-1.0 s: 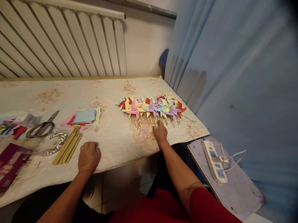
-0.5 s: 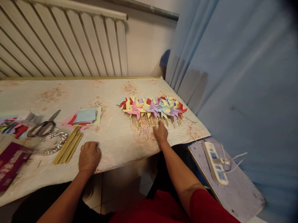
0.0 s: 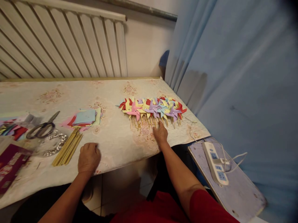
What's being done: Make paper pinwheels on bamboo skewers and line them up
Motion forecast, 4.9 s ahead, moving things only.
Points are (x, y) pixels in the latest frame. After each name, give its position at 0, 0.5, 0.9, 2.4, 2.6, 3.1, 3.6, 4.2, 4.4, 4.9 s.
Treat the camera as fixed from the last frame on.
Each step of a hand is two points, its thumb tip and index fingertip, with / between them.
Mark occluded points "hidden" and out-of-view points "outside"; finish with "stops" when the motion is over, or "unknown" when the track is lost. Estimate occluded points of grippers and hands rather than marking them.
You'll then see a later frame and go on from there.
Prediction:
right hand: (155, 127)/(159, 121) (155, 127)/(159, 121) (155, 127)/(159, 121) (157, 132)/(157, 133) stops

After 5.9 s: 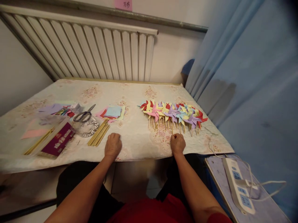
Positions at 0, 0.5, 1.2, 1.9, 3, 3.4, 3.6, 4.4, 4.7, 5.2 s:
left hand: (118, 139)/(121, 138) (119, 138)/(120, 138) (118, 139)/(120, 138) (118, 139)/(120, 138) (118, 139)/(120, 138) (118, 139)/(120, 138) (118, 139)/(120, 139) (121, 136)/(123, 136) (121, 133)/(123, 134) (120, 129)/(122, 130)
right hand: (174, 135)/(173, 137) (174, 135)/(173, 137) (174, 136)/(173, 137) (174, 136)/(174, 138) (174, 136)/(173, 137) (174, 136)/(174, 138) (174, 136)/(173, 138) (159, 140)/(160, 143) (142, 138)/(144, 141) (121, 119)/(120, 120)

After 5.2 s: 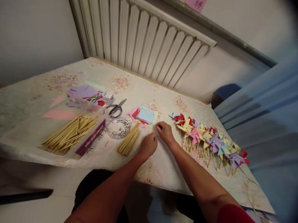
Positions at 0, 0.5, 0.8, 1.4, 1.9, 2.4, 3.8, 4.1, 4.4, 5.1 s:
light blue paper square: (146, 115) (145, 114) (144, 114) (146, 115) (160, 108) (158, 124) (159, 128) (159, 128) (162, 126) (163, 124)
left hand: (155, 138)/(156, 141) (154, 139)/(156, 141) (154, 138)/(156, 140) (154, 138)/(156, 140) (154, 133)/(154, 134) (153, 126)/(156, 123) (157, 128)/(157, 127) (156, 128)/(157, 128) (154, 126)/(154, 130) (152, 124)/(151, 126)
right hand: (157, 127)/(156, 127) (146, 121)/(145, 117) (146, 121)/(145, 119) (150, 115)/(147, 117) (164, 108)/(164, 110) (164, 121)/(167, 123) (159, 125)/(161, 124) (157, 129)/(159, 125) (160, 126)/(161, 124) (162, 124)/(164, 123)

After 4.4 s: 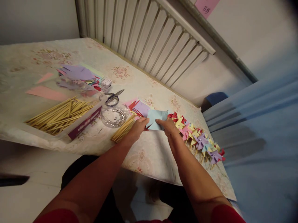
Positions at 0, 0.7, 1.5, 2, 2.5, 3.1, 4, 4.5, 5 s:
left hand: (150, 119)/(149, 123) (149, 117)/(147, 119) (148, 123)/(153, 121) (153, 122)/(152, 122) (152, 122)/(149, 122) (151, 122)/(149, 122) (151, 122)/(148, 122) (152, 126)/(154, 125) (152, 120)/(150, 122)

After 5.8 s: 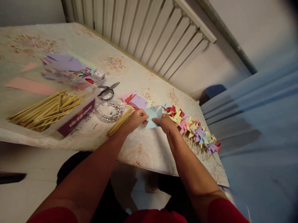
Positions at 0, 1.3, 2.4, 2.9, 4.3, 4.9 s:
right hand: (152, 119)/(154, 119) (152, 118)/(153, 117) (150, 118)/(151, 117) (161, 120)/(162, 118) (154, 123)/(154, 126) (154, 122)/(155, 126)

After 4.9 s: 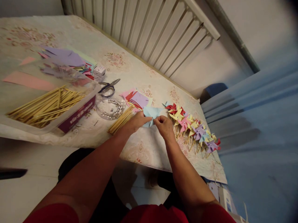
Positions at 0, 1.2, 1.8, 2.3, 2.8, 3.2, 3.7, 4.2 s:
light blue paper square: (152, 115) (152, 116) (155, 123) (154, 126) (154, 127) (155, 125) (155, 125) (161, 116)
left hand: (153, 119)/(154, 118) (153, 120)/(154, 117) (152, 125)/(154, 125) (151, 128)/(153, 128) (151, 129)/(155, 129) (151, 132)/(152, 132) (151, 131)/(152, 131) (148, 106)/(150, 110)
right hand: (155, 120)/(156, 124) (155, 120)/(155, 124) (160, 116)/(162, 112) (154, 128)/(155, 127) (155, 128)/(155, 129) (157, 127)/(158, 127) (157, 127)/(156, 127) (160, 117)/(161, 115)

